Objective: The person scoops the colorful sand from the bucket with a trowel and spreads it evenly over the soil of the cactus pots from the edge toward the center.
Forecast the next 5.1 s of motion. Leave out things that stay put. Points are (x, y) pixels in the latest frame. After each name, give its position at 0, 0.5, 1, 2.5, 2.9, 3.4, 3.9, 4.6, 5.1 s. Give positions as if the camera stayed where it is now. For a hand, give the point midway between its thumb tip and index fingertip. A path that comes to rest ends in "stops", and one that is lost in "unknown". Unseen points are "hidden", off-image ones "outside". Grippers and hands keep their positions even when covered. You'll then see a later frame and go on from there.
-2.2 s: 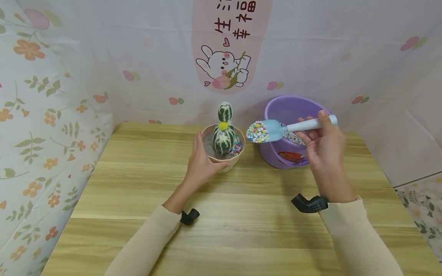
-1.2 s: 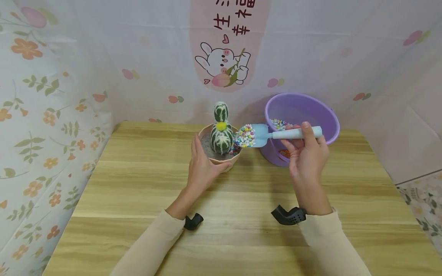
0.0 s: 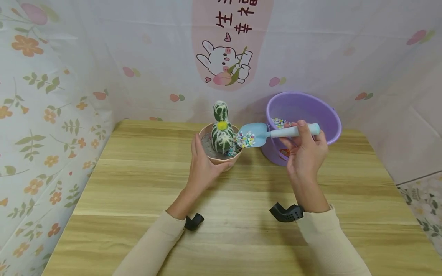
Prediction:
light blue trowel: (272, 134) (272, 135) (269, 135) (265, 132) (263, 132) (261, 130) (260, 129) (302, 106) (320, 103)
potted cactus with yellow flower: (222, 143) (222, 142) (220, 142) (220, 142) (220, 142) (220, 141) (218, 140) (214, 139) (212, 138)
right hand: (305, 122) (304, 121) (296, 122) (287, 120) (282, 120) (280, 119) (281, 117) (337, 88) (353, 85)

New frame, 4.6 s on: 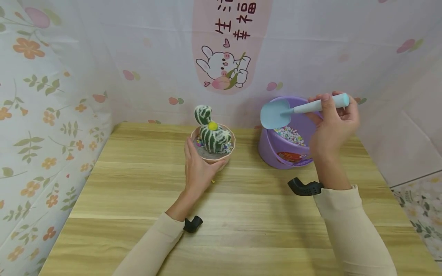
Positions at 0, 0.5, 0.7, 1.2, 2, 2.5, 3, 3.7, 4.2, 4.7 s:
light blue trowel: (298, 110) (315, 107) (319, 108) (327, 111) (310, 112) (307, 113) (303, 114) (303, 117) (305, 118) (308, 119)
right hand: (331, 93) (347, 90) (347, 88) (347, 90) (327, 94) (323, 94) (320, 96) (315, 98) (318, 97) (323, 96)

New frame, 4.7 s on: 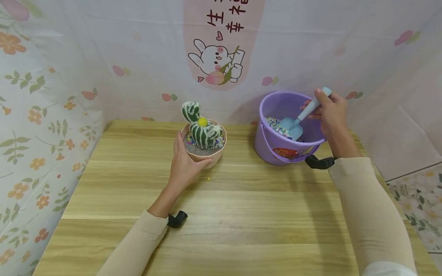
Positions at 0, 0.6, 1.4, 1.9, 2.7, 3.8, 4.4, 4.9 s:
light blue trowel: (304, 114) (301, 115) (299, 114) (300, 114) (305, 108) (300, 113) (283, 127) (274, 136)
right hand: (319, 90) (319, 91) (315, 92) (319, 92) (336, 88) (339, 103) (322, 121) (310, 131)

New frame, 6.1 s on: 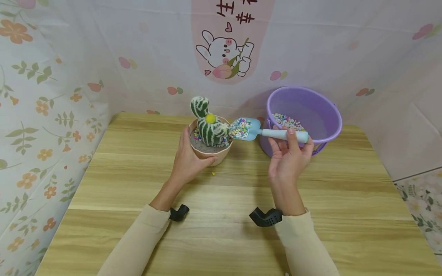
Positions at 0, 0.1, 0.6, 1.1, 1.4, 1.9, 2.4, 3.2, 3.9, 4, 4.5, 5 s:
light blue trowel: (265, 133) (265, 132) (264, 130) (262, 132) (262, 131) (262, 131) (261, 129) (261, 127) stops
right hand: (298, 128) (298, 127) (297, 125) (296, 126) (295, 125) (296, 124) (293, 122) (293, 118) (293, 116) (292, 116) (288, 116) (287, 116)

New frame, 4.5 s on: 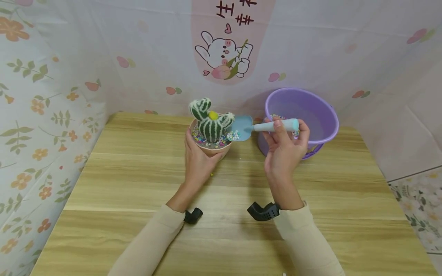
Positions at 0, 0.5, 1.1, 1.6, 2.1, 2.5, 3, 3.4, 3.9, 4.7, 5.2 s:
light blue trowel: (258, 127) (258, 126) (259, 124) (259, 123) (258, 121) (258, 121) (280, 111) (313, 103) (320, 105) (311, 107) (304, 110)
right hand: (287, 118) (286, 117) (288, 116) (285, 116) (282, 113) (282, 113) (314, 101) (357, 92) (358, 89) (333, 88) (319, 89)

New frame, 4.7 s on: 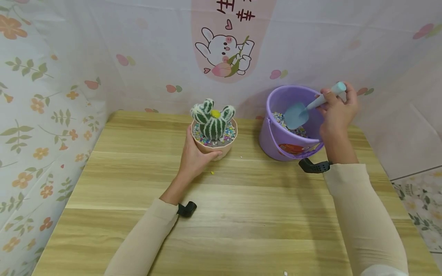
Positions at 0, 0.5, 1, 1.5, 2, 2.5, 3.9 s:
light blue trowel: (313, 104) (306, 107) (301, 110) (305, 111) (307, 113) (304, 113) (312, 104)
right hand: (335, 84) (322, 85) (312, 89) (321, 88) (325, 91) (326, 92) (347, 88)

